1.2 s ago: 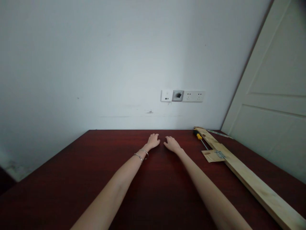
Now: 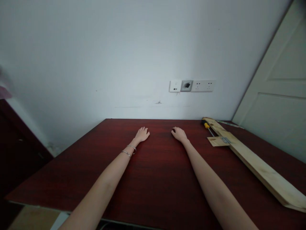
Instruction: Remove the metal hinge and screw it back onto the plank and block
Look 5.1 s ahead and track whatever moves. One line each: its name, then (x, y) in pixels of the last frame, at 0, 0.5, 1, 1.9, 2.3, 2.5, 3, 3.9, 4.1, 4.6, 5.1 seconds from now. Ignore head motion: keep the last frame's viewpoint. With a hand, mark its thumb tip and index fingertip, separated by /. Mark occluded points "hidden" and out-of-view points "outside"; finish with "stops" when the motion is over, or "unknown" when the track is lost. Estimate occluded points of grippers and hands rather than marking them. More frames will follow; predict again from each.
wooden plank with hinged block: (233, 141) (233, 141) (233, 141) (233, 141) (233, 141) (234, 144) (233, 143) (222, 135) (203, 135) (175, 138) (175, 141)
left hand: (149, 132)/(147, 129) (148, 132)/(147, 129) (148, 133)/(147, 129) (171, 120)/(172, 116) (210, 147)/(210, 137) (215, 149)/(213, 140) (214, 146)/(214, 140) (201, 141)/(202, 126) (182, 140)/(185, 124) (157, 145)/(162, 133) (156, 145)/(162, 138)

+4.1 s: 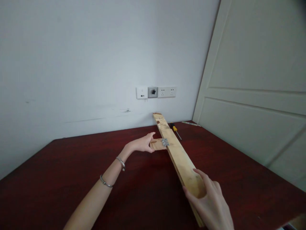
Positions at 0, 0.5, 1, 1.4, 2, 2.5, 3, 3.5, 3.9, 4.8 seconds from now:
wooden plank with hinged block: (172, 142) (146, 152) (146, 156) stops
yellow and black screwdriver: (175, 129) (175, 129) (175, 129) (175, 129) (175, 129) (175, 129) (175, 129) (175, 129) (173, 129) (173, 122)
left hand: (153, 153)/(155, 134) (126, 165)/(133, 148) (126, 166)/(134, 153) (125, 166)/(133, 155) (125, 168)/(133, 154) (126, 169)/(133, 154) (128, 171)/(134, 153) (130, 171)/(134, 154) stops
right hand: (188, 186)/(193, 171) (157, 197)/(164, 180) (155, 200)/(163, 182) (154, 200)/(162, 183) (153, 197)/(160, 183) (152, 198)/(161, 182) (153, 189)/(157, 170) (174, 130)/(177, 129) (173, 129)/(177, 127) (171, 124)/(173, 126)

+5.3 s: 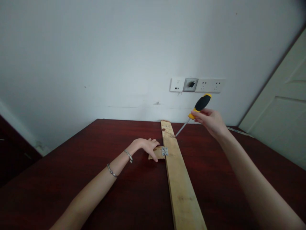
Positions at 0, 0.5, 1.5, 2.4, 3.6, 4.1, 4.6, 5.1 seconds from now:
yellow and black screwdriver: (193, 114) (177, 119) (173, 124) (172, 126) stops
right hand: (191, 112)/(191, 112) (175, 123)/(176, 122) (170, 128)/(173, 127) (170, 129)/(172, 128) (168, 127)/(174, 128) stops

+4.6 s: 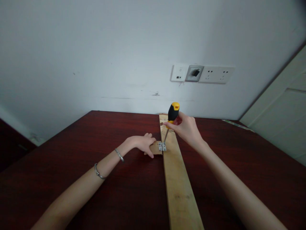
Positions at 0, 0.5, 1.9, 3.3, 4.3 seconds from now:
right hand: (165, 122)/(174, 123) (166, 120)/(172, 122) (169, 125)/(169, 118) (166, 117)/(170, 115) (167, 115)/(176, 102)

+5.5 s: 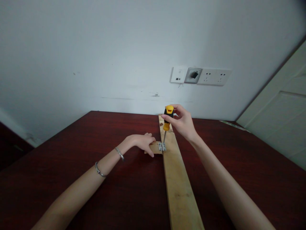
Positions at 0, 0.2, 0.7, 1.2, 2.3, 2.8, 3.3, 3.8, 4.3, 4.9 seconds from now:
right hand: (162, 116)/(166, 110) (164, 116)/(167, 103) (167, 115)/(166, 106) (163, 114)/(172, 109) (165, 112)/(170, 105) (163, 116)/(166, 110) (171, 114)/(170, 105) (162, 115)/(173, 111) (168, 115)/(168, 102) (163, 114)/(168, 109)

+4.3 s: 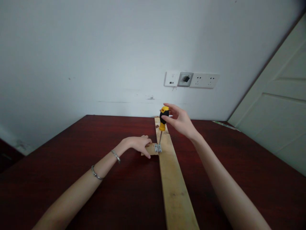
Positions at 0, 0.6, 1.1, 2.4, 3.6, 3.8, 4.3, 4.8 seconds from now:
right hand: (162, 117)/(162, 105) (157, 117)/(162, 111) (164, 119)/(163, 105) (165, 117)/(163, 107) (162, 114)/(166, 107) (161, 114)/(169, 110) (159, 118)/(166, 110) (161, 116)/(164, 110)

